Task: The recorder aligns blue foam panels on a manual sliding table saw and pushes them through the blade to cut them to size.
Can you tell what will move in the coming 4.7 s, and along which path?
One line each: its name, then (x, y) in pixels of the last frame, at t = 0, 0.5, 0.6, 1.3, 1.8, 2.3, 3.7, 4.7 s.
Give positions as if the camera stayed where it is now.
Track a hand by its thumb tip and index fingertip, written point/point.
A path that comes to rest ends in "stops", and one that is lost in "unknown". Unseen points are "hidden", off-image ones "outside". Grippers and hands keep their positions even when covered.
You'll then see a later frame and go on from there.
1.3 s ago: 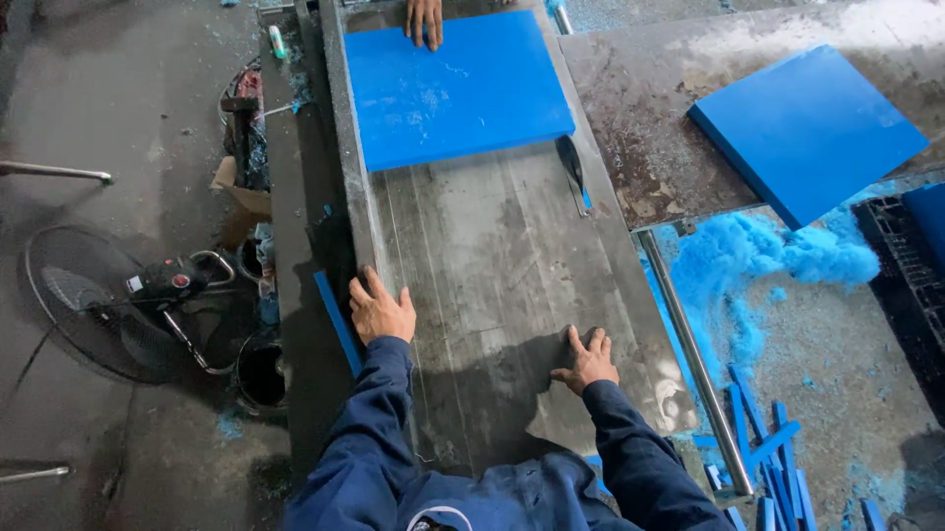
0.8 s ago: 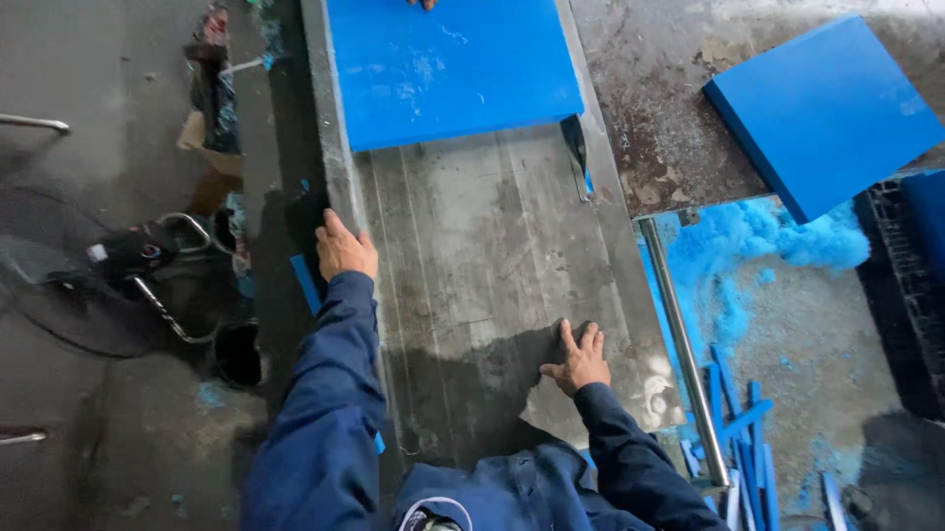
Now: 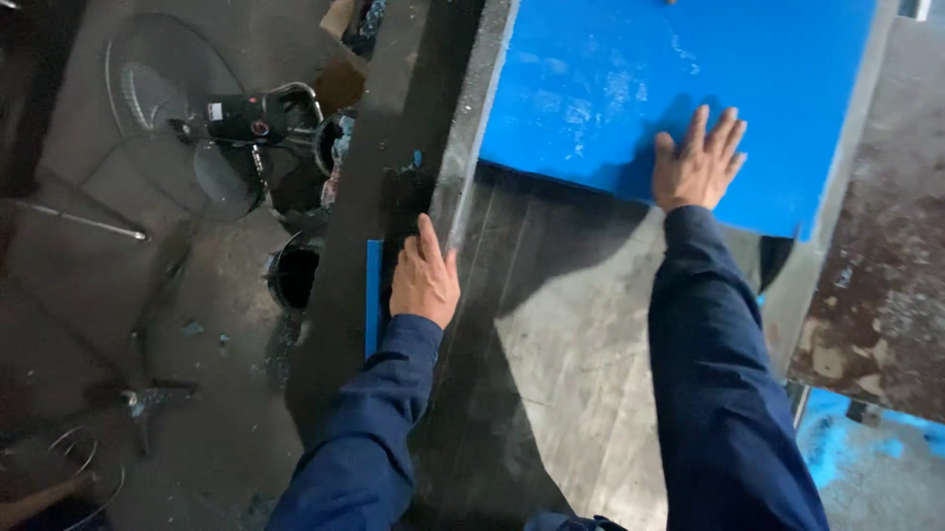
blue foam panel with white scuffs: (672, 81) (672, 60) (671, 62) (658, 74) (651, 86) (641, 106) (750, 491) (892, 526)
left hand: (451, 252)/(418, 214) (461, 191)/(433, 150) (463, 184)/(436, 143) (480, 146)/(455, 103) (491, 132)/(465, 90) (495, 115)/(469, 71) (564, 317)/(554, 272) (629, 343)/(606, 293)
right hand: (659, 141)/(703, 110) (655, 111)/(710, 89) (656, 113)/(712, 93) (649, 130)/(704, 111) (640, 155)/(693, 137) (625, 189)/(678, 170) (764, 409)/(792, 407) outside/(727, 524)

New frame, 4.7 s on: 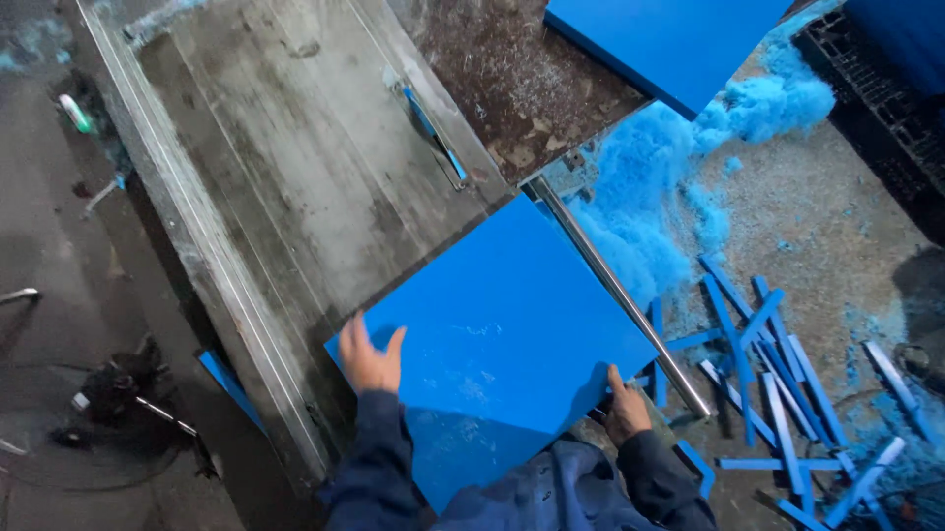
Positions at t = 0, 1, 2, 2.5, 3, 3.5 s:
blue foam panel with white scuffs: (490, 351) (554, 276) (739, 133) (765, 28) outside outside
left hand: (402, 332)/(356, 314) (422, 367)/(404, 382) (475, 280)/(469, 287) (542, 147)/(521, 148) (515, 337)/(518, 330) (436, 252)/(439, 265)
right hand: (620, 372)/(600, 378) (603, 341)/(606, 354) (719, 203)/(715, 217) (716, 187)/(699, 187) (686, 343)/(679, 339) (589, 473)/(590, 475)

